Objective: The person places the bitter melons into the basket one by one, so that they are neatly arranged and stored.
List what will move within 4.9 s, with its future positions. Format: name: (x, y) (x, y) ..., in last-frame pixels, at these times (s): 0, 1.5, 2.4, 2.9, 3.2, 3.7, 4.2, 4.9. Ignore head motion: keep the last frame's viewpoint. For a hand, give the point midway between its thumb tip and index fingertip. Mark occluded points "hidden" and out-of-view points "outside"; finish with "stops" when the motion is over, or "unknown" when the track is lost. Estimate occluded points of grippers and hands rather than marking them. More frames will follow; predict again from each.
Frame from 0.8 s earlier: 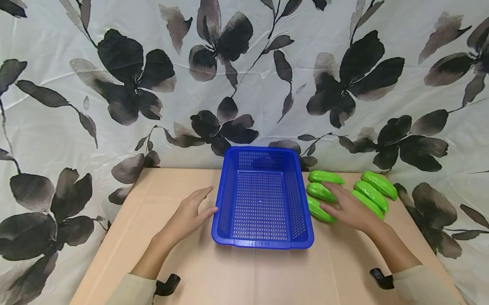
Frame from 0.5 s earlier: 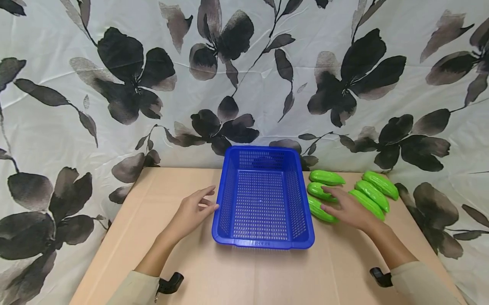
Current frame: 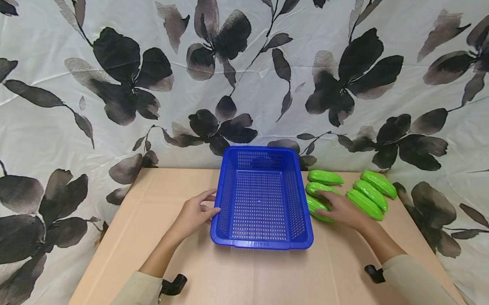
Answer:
green bitter melon: (319, 209) (320, 205) (317, 182) (297, 182) (288, 184) (271, 182) (257, 184) (246, 203)
right hand: (314, 202) (315, 204) (314, 181) (293, 183) (283, 185) (267, 183) (251, 185) (241, 203)

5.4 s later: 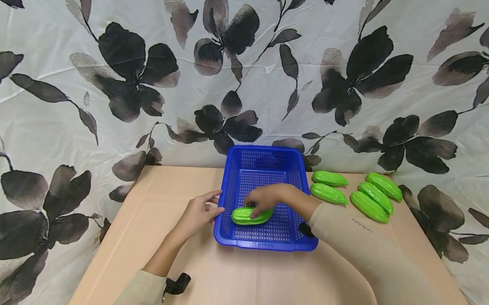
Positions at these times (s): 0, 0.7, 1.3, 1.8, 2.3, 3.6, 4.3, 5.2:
green bitter melon: (252, 216) (250, 223) (249, 228) stops
right hand: (247, 216) (245, 224) (245, 228) (244, 229) (242, 209) (307, 177) (323, 184) (324, 190)

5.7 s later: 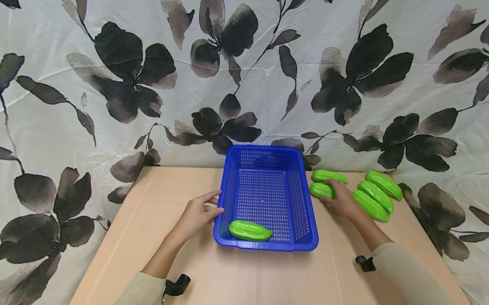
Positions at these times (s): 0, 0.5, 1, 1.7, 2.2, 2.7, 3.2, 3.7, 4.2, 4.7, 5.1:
green bitter melon: (324, 191) (326, 188) (329, 174) (305, 162) (282, 166) (267, 178) (257, 191) (252, 201) (253, 209) stops
right hand: (324, 191) (327, 188) (328, 174) (306, 161) (280, 166) (262, 178) (250, 192) (245, 203) (244, 212) (244, 214) (246, 215)

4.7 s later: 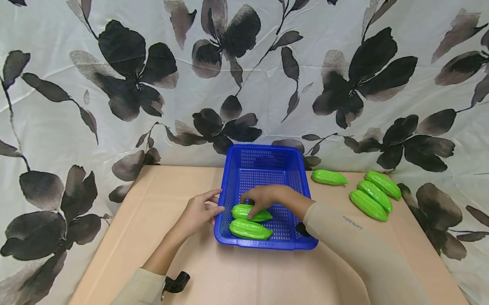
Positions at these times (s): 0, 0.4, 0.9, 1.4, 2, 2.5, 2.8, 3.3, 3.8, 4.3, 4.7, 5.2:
right hand: (243, 214) (245, 215) (243, 215) (245, 208) (268, 182) (305, 168) (319, 164) (322, 169) (322, 170) (323, 172) stops

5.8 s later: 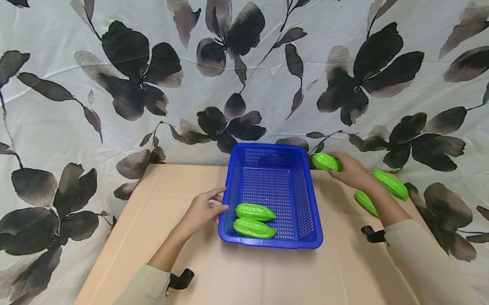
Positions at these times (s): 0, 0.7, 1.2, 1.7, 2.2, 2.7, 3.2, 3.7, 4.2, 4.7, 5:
green bitter melon: (328, 163) (301, 159) (282, 165) (262, 171) (255, 185) (257, 195) stops
right hand: (329, 163) (303, 159) (282, 166) (260, 171) (251, 187) (254, 197) stops

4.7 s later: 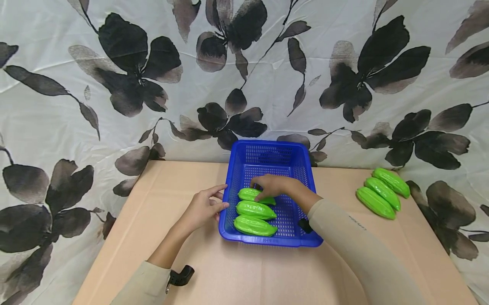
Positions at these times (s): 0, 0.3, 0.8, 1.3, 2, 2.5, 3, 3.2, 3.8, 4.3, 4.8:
right hand: (251, 197) (252, 195) (256, 176) (284, 154) (348, 169) (369, 187) (369, 196) (369, 196) (368, 199) (366, 200) (362, 201)

